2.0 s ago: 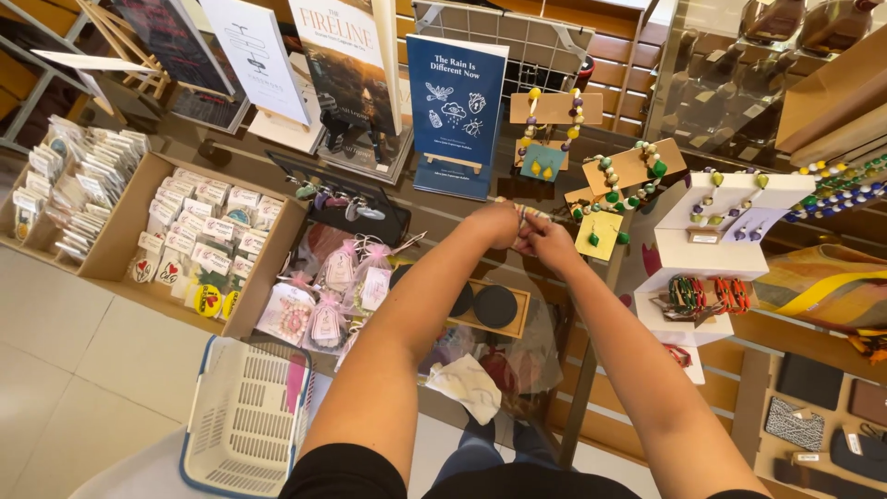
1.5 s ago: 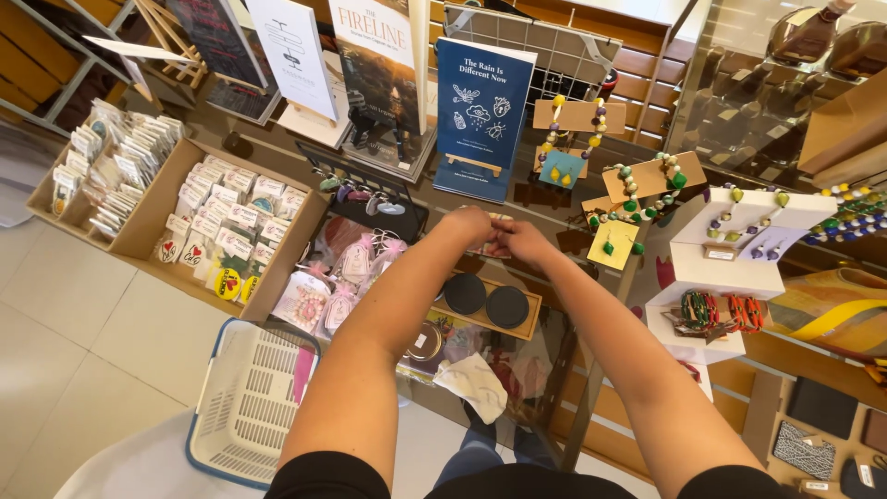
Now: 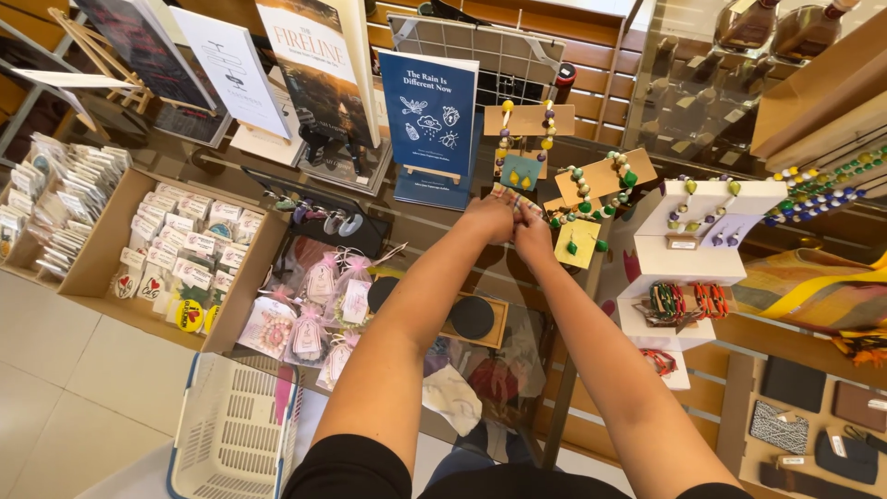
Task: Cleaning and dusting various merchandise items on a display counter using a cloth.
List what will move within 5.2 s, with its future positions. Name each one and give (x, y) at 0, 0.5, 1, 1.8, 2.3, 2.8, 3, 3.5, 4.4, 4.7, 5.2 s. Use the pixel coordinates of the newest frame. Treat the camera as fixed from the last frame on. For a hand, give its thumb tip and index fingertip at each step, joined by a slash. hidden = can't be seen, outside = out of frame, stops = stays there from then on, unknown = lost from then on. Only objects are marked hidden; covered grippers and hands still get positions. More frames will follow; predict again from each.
multicolored plaid cloth: (517, 204) (523, 226) (521, 279) (559, 301) (562, 308) (564, 305) (564, 305) (565, 304) (559, 319) (571, 324) (571, 324)
yellow card with green earrings: (577, 243) (577, 243) (577, 243) (577, 243) (577, 243) (571, 244) (571, 246) (575, 255) (571, 256) (567, 261) (579, 258)
left hand: (507, 227)/(513, 204) (515, 253)/(515, 229) (495, 284)/(498, 278) (564, 310)/(552, 300) (563, 337)/(560, 303) (564, 334)/(561, 301) (564, 333)/(561, 301) (565, 333)/(563, 298) (562, 353)/(558, 316) (569, 299)/(562, 290) (564, 275)/(553, 265)
right hand: (516, 226)/(515, 205) (529, 245)/(522, 222) (531, 290)/(523, 270) (572, 314)/(565, 298) (605, 274)/(605, 260) (590, 262)/(598, 253) (592, 264)/(599, 256) (583, 270)/(594, 259) (595, 266)/(604, 251) (583, 276)/(593, 273) (587, 277)/(599, 270)

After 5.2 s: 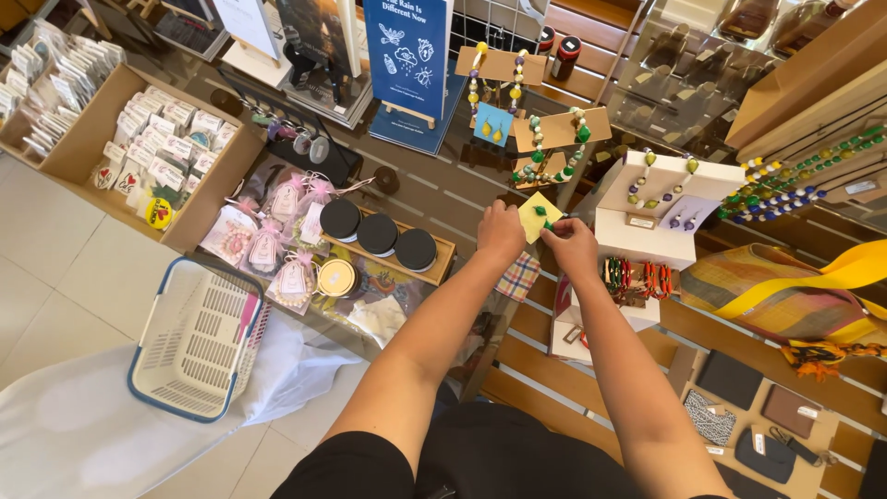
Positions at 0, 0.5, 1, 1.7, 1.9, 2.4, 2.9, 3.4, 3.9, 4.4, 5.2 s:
multicolored plaid cloth: (516, 274) (516, 274) (516, 274) (516, 274) (521, 264) (504, 234) (530, 250) (522, 267) (475, 354) (432, 396) (475, 342)
cream white cloth: (378, 317) (378, 317) (378, 317) (378, 317) (378, 317) (378, 317) (378, 317) (378, 317) (378, 317) (378, 317) (387, 342)
yellow card with green earrings: (538, 216) (538, 218) (538, 197) (543, 190) (541, 192) (542, 203) stops
left hand: (518, 228)/(510, 218) (522, 222)/(517, 217) (520, 208)/(520, 203) (525, 217)/(532, 209) (532, 270)/(534, 253) (516, 260)/(511, 230) (541, 275)/(541, 250) (519, 298)/(528, 273) (465, 386)/(474, 366) (405, 387)/(419, 380) (394, 374)/(398, 348)
right hand: (540, 233)/(554, 231) (550, 226)/(561, 220) (550, 213)/(562, 197) (555, 216)/(568, 201) (553, 219)/(567, 202) (546, 239)/(552, 223) (549, 268)/(553, 253) (528, 292)/(528, 269) (479, 379)/(478, 356) (428, 409)/(442, 383) (460, 357)/(461, 333)

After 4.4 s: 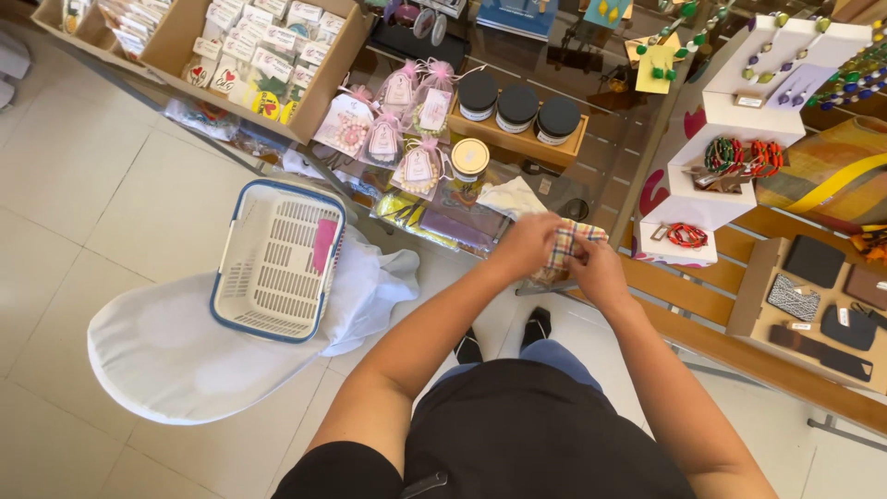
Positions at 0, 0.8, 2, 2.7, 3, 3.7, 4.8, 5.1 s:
multicolored plaid cloth: (572, 247) (610, 195) (617, 173) stops
cream white cloth: (511, 200) (513, 205) (558, 243) (514, 219) (526, 205) (575, 237) (611, 166) (609, 172)
left hand: (552, 236)/(566, 227) (533, 229)/(533, 204) (587, 280)/(587, 252) (529, 245)/(534, 224) (534, 227)/(542, 213) (590, 264)/(595, 244) (630, 183)/(623, 150) (589, 166)/(601, 161)
right hand: (566, 262)/(575, 240) (593, 212)/(590, 190) (588, 259)/(582, 238) (550, 239)/(544, 219) (575, 245)/(573, 225) (602, 201)/(595, 186) (640, 153)/(627, 135) (617, 182)/(621, 150)

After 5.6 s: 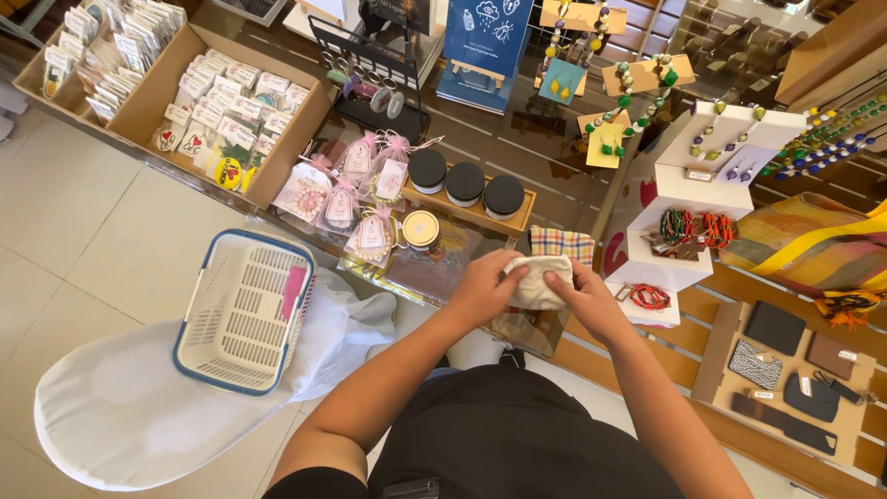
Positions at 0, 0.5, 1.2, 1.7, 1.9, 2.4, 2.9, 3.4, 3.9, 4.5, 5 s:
cream white cloth: (539, 280) (558, 270) (564, 290) (544, 282) (513, 277) (478, 275) (456, 280) (445, 266) (395, 174) (327, 44) (315, 50)
The Fireline book: (398, 8) (398, 8) (398, 8) (398, 8) (398, 8) (398, 8) (398, 8) (398, 8) (398, 8) (398, 8) outside
left hand: (528, 269)/(528, 266) (543, 255)/(546, 232) (576, 282)/(570, 271) (549, 262)/(544, 264) (513, 252)/(514, 260) (442, 278)/(468, 262) (452, 261)/(466, 247) (440, 236)/(448, 254) (385, 133)/(391, 144) (320, 14)/(324, 23) (310, 19)/(316, 28)
right hand: (544, 274)/(543, 269) (558, 267)/(563, 261) (567, 284)/(569, 259) (555, 264)/(550, 248) (521, 269)/(520, 255) (496, 278)/(505, 268) (467, 273)/(469, 253) (455, 249)/(460, 235) (407, 141)/(409, 137) outside outside

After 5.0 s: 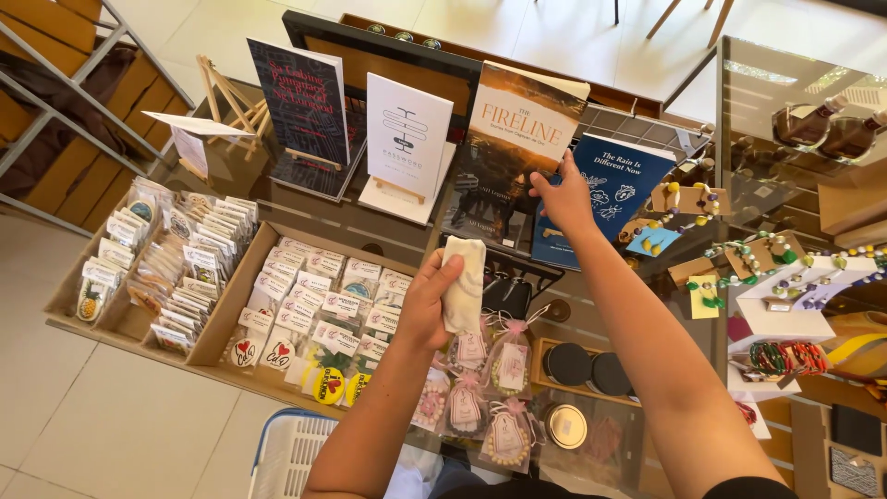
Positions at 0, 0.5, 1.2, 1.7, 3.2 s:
cream white cloth: (463, 284) (468, 292) (466, 288) (523, 297) (592, 446)
The Fireline book: (516, 150) (513, 154) (536, 109) (614, 205) (592, 421)
left hand: (458, 257)/(458, 260) (463, 268)/(463, 270) (455, 263)/(457, 263) (525, 315)/(523, 291) (574, 472)/(599, 450)
right hand: (535, 174)/(572, 150) (544, 163)/(559, 151) (571, 136)/(575, 128) (674, 238)/(676, 233) (651, 453)/(645, 417)

